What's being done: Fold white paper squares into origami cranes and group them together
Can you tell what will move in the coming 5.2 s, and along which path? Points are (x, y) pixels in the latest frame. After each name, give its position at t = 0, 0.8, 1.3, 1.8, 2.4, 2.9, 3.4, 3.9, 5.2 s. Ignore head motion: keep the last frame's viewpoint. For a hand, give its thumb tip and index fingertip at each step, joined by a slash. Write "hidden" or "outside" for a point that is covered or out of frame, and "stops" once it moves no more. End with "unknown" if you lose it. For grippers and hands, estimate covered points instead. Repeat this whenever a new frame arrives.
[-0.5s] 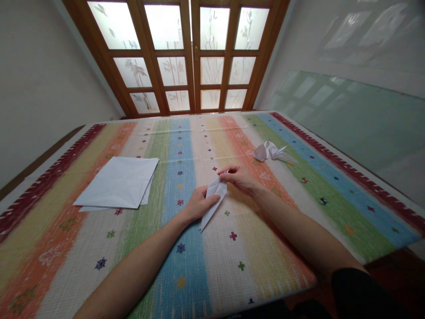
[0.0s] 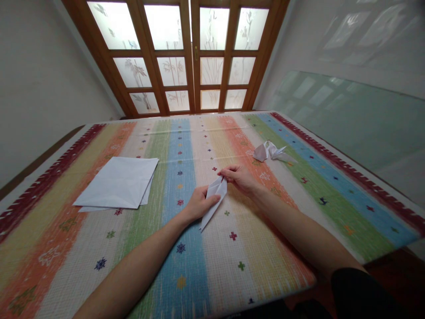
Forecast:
white origami crane: (215, 194) (201, 179) (199, 177) (203, 177) (208, 183) stops
left hand: (220, 197)/(217, 200) (203, 176)/(203, 183) (196, 171)/(195, 185) (203, 176)/(199, 182) (209, 184)/(205, 170) (209, 193)/(207, 172) (210, 190)/(207, 173) (210, 186)/(206, 179) (210, 182)/(206, 185)
right hand: (219, 170)/(220, 176) (204, 192)/(208, 178) (202, 196)/(208, 197) (208, 185)/(207, 182) (215, 185)/(211, 178) (218, 185)/(215, 178) (216, 184)/(214, 179) (214, 183)/(215, 179) (212, 180)/(215, 182)

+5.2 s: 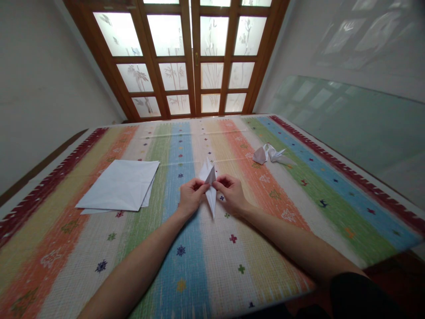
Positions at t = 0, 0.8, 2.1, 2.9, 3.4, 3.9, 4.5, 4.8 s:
left hand: (210, 185)/(206, 187) (211, 183)/(201, 189) (210, 185)/(204, 188) (207, 183)/(201, 186) (203, 179)/(200, 182) (202, 182)/(203, 180) (211, 189)/(206, 187) (212, 190)/(206, 187)
right hand: (212, 182)/(215, 185) (212, 183)/(217, 186) (213, 183)/(217, 185) (210, 185)/(215, 178) (214, 188)/(207, 183) (210, 190)/(209, 184) (212, 188)/(212, 187) (213, 187)/(213, 185)

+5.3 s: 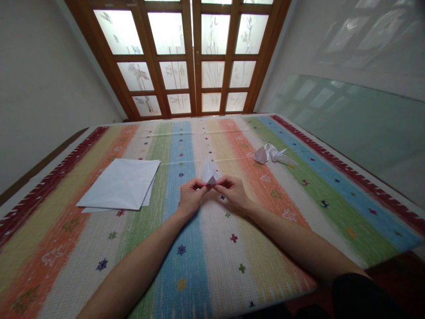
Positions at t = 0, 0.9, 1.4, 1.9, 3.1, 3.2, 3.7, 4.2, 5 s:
white origami crane: (210, 175) (208, 178) (205, 187) (205, 190) (206, 177) (206, 177) (209, 178) (209, 178) (209, 182)
left hand: (212, 185)/(206, 188) (210, 183)/(201, 175) (205, 179)/(200, 183) (200, 176)/(195, 179) (215, 188)/(204, 183) (214, 188)/(204, 182) (209, 184)/(200, 179) (205, 186)/(207, 183) (202, 187)/(205, 191)
right hand: (212, 186)/(215, 188) (210, 188)/(213, 187) (207, 194)/(212, 195) (207, 194)/(213, 194) (210, 192)/(213, 186) (211, 191)/(214, 185) (213, 185)/(220, 180) (215, 183)/(220, 181) (220, 180)/(219, 180)

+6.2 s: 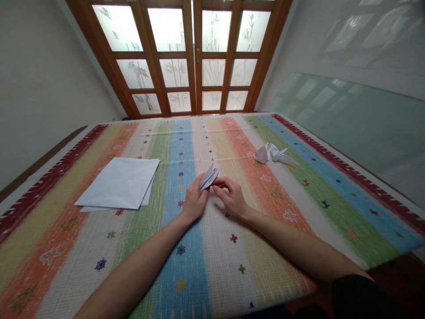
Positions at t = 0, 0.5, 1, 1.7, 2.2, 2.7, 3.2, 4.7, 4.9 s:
white origami crane: (209, 179) (211, 181) (212, 183) (211, 188) (208, 188) (208, 189) (208, 189) (212, 186) (213, 187)
left hand: (209, 187)/(209, 175) (209, 189)/(208, 183) stops
right hand: (215, 186)/(213, 185) (221, 178)/(219, 168) (220, 179)/(220, 177) (218, 185)/(216, 188) (216, 183)/(218, 188) (216, 187)/(218, 191) (215, 186)/(218, 191) (217, 179)/(220, 182) (218, 178)/(219, 181)

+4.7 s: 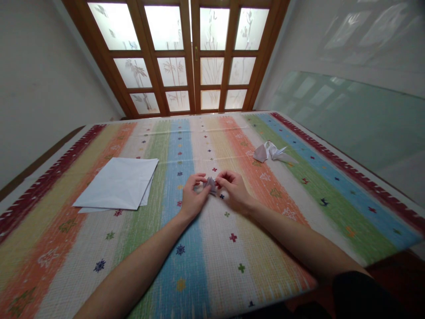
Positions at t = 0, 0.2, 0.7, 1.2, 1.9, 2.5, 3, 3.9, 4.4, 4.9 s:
white origami crane: (211, 185) (212, 186) (211, 188) (212, 187) (213, 181) (215, 181) (213, 177) stops
left hand: (210, 186)/(207, 183) (208, 184)/(207, 183) (210, 183)/(207, 185) (210, 187)/(204, 186) (204, 184)/(199, 182) (211, 182)/(209, 181) (204, 178)/(201, 185) (201, 177)/(197, 184) (195, 174)/(194, 180) (195, 173)/(193, 179)
right hand: (216, 179)/(219, 182) (217, 178)/(218, 180) (210, 185)/(212, 184) (214, 184)/(211, 178) (222, 173)/(225, 174) (223, 169)/(223, 176) (225, 165)/(227, 173) (222, 170)/(224, 177) (221, 178)/(219, 180) (226, 172)/(222, 172)

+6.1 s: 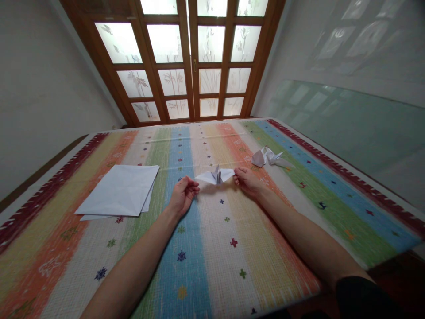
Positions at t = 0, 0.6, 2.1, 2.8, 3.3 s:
white origami crane: (216, 176) (245, 155) stops
white paper squares: (122, 190) (122, 190) (127, 180) (124, 183) (123, 183)
left hand: (190, 174)/(191, 183) (191, 177)/(194, 184) (153, 171)/(151, 174) (157, 180)/(154, 180) (151, 181)/(154, 178)
right hand: (233, 168)/(237, 173) (250, 164)/(255, 163) (242, 168)/(244, 166) stops

